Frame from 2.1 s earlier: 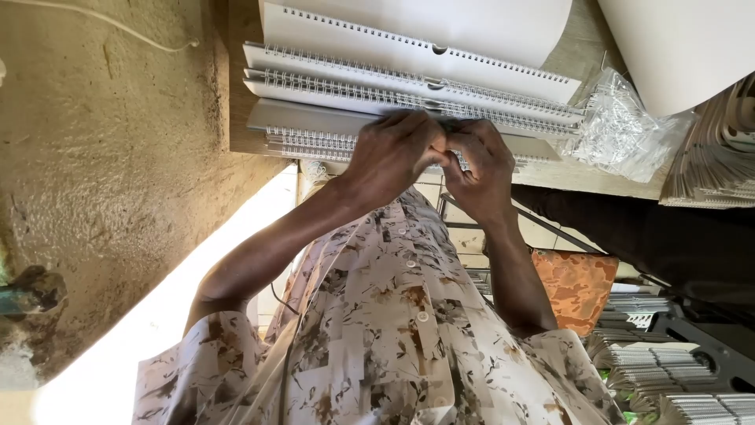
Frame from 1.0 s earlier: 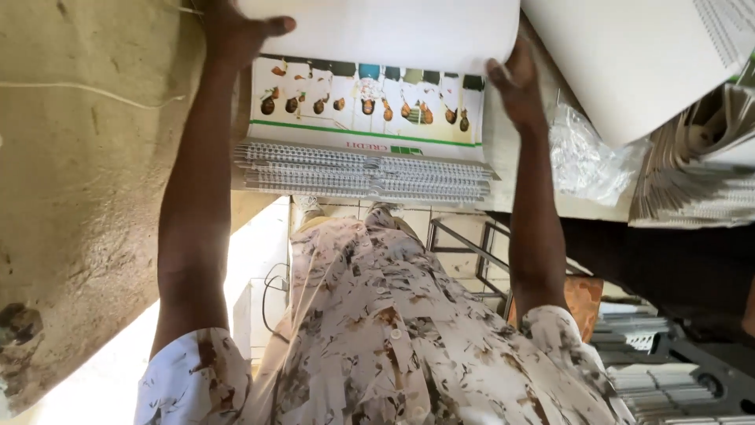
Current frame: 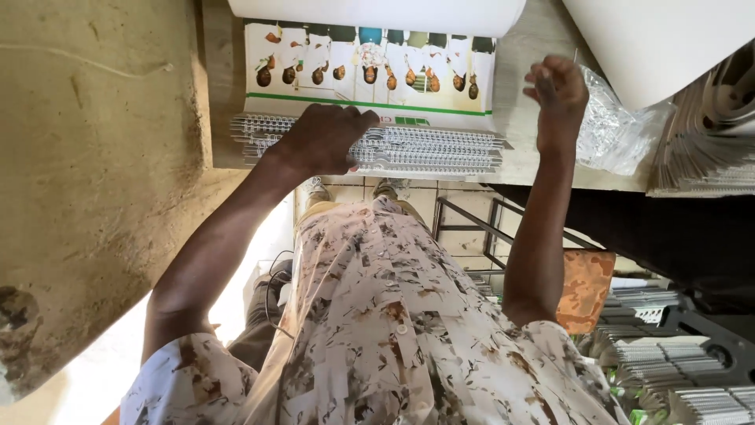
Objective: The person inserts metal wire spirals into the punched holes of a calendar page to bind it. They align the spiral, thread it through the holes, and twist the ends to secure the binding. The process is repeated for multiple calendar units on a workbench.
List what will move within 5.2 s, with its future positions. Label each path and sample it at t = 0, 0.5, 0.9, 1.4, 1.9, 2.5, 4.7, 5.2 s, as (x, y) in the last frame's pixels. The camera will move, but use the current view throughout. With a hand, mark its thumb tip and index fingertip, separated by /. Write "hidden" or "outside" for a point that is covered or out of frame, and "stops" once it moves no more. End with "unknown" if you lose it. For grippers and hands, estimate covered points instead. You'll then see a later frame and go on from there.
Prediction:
wire-bound calendar: (369, 73) (373, 73) (374, 70) (371, 70) (367, 64) (365, 54) hidden (430, 12)
white wire hanger hook: hidden hidden hidden (512, 68) (564, 61) (447, 80) hidden hidden
left hand: (352, 165)/(370, 123) (353, 163)/(380, 124) (364, 167)/(379, 124) (351, 123)/(348, 137) (329, 116)/(334, 125) (344, 129)/(347, 104) unknown
right hand: (538, 65)/(545, 61) (569, 107)/(567, 102) (523, 15)/(515, 5) (523, 68)/(528, 72) (573, 63)/(574, 64) (463, 80)/(458, 82) (429, 193)/(411, 164) (469, 160)/(473, 130)

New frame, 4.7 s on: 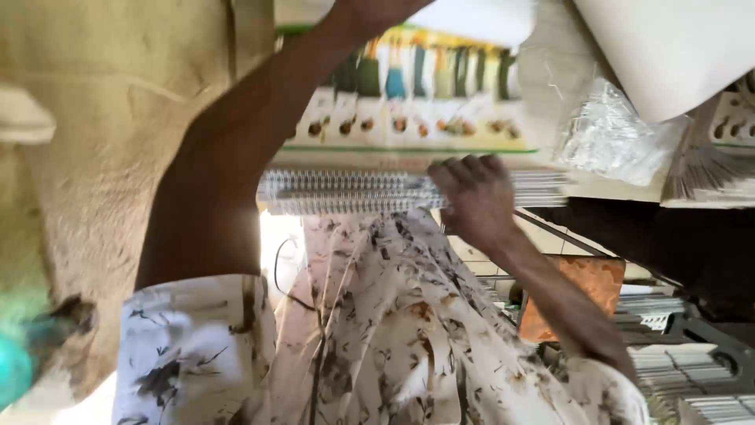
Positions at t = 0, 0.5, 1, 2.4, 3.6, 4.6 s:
wire-bound calendar: (401, 94) (405, 104) (402, 116) (389, 108) (390, 102) (393, 102)
white wire hanger hook: hidden hidden hidden (429, 198) (427, 181) (432, 178)
right hand: (451, 202)/(435, 174) (491, 171)/(495, 142) (559, 95)/(565, 102) (455, 200)/(451, 201) (437, 173)/(427, 180) (430, 175)/(432, 177)

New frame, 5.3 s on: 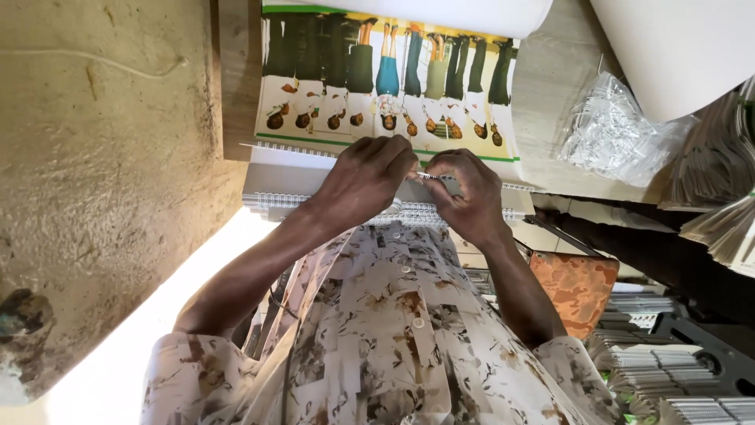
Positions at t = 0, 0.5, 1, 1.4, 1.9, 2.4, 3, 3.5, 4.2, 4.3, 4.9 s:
wire-bound calendar: (388, 90) (395, 84) (397, 63) (398, 44) stops
wire-bound calendar: hidden hidden (402, 131) (380, 111) (382, 117) (388, 114) stops
white wire hanger hook: hidden hidden hidden hidden hidden (429, 192) (411, 196) (414, 197) (404, 188) (413, 193) (418, 182)
left hand: (411, 164)/(400, 170) (380, 160)/(390, 169) unknown
right hand: (424, 174)/(432, 168) (436, 164)/(443, 153) outside (551, 53)/(555, 56) (557, 89)/(557, 97) (452, 184)/(451, 185) (431, 201)/(433, 206) (433, 197)/(434, 203) (404, 194)/(410, 185) (415, 186)/(415, 185) (413, 182)/(414, 182)

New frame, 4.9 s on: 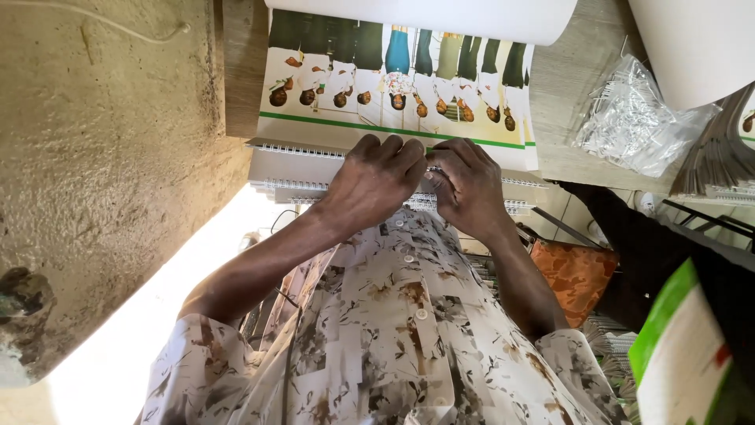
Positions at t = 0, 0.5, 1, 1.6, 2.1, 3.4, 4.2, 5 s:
wire-bound calendar: (398, 92) (397, 90) (398, 91) (396, 91) (399, 90) (399, 94) (410, 37) (387, 93)
left hand: (400, 155)/(405, 174) (402, 157)/(406, 175) (393, 160)/(403, 177) (400, 151)/(408, 170) (401, 147)/(406, 167) (412, 162)/(410, 167) (446, 1)/outside (405, 134)/(431, 128)
right hand: (426, 168)/(426, 168) (430, 165)/(426, 167) (432, 166)/(426, 170) (430, 164)/(428, 161) (431, 160)/(428, 159) (430, 169)/(430, 171) (583, 116)/(603, 95) (596, 121)/(626, 94)

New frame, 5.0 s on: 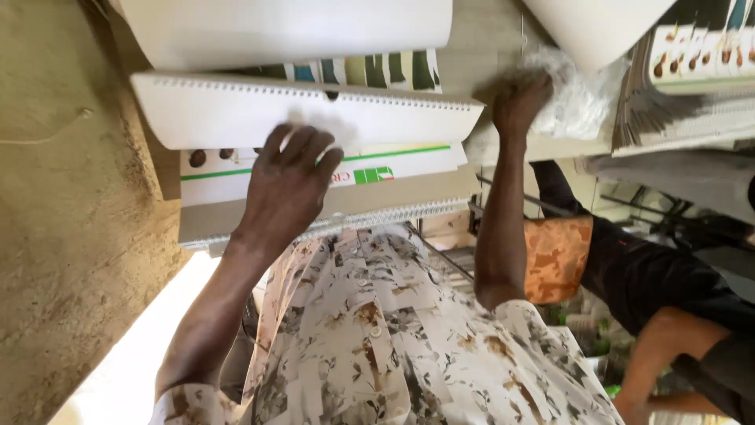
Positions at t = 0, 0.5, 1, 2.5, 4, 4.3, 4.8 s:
wire-bound calendar: (313, 116) (300, 67) (306, 61) (306, 64) (307, 51) (295, 27) (291, 51)
clear plastic bag: (572, 97) (578, 88) (585, 89) (593, 88) (563, 92) stops
bunch of white wire hooks: (564, 97) (535, 79) (507, 78) (496, 60) (476, 79) stops
left hand: (310, 160)/(331, 149) (281, 141)/(299, 78) (291, 137)/(304, 75) (297, 135)/(308, 76) (311, 146)/(348, 107) (311, 48)/outside (335, 203)/(342, 168)
right hand: (517, 96)/(538, 64) (524, 101)/(534, 81) (521, 86)/(508, 71) (524, 85)/(518, 69) (488, 133)/(485, 145) (497, 131)/(501, 140) (477, 156)/(478, 145)

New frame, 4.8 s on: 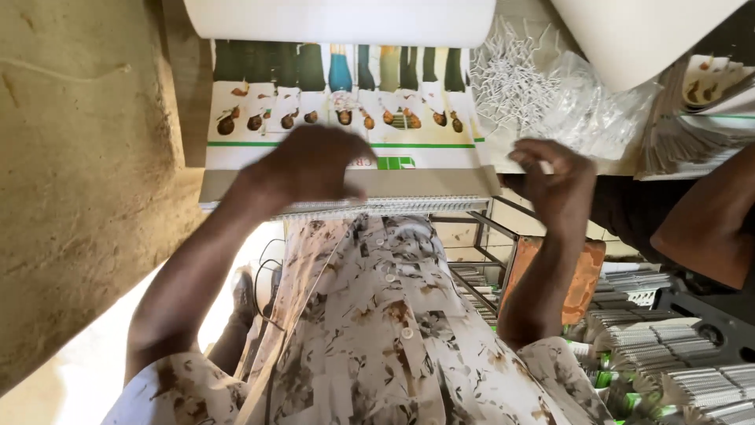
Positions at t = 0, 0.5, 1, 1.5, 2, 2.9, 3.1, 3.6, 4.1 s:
wire-bound calendar: (344, 113) (322, 118) (326, 113) (324, 111) (325, 110) (324, 112) (330, 110) (337, 110) (346, 33)
white wire hanger hook: hidden (397, 170) (366, 192) (341, 195) (365, 183) (360, 178) (363, 182) (377, 178) hidden
left hand: (359, 187)/(370, 154) (322, 186)/(325, 197) (345, 190)/(332, 194) (317, 185)/(314, 197) (345, 176)/(351, 188) (341, 171)/(348, 177) (338, 179)/(350, 183) (375, 178)/(363, 169) (370, 94)/(374, 92)
right hand: (509, 154)/(512, 142) (412, 171)/(408, 175) (388, 191)/(380, 195) (364, 195)/(355, 197) (368, 178)/(370, 175) (365, 176)/(365, 174) (370, 173)/(371, 180) (374, 173)/(376, 171) (491, 128)/(496, 131)

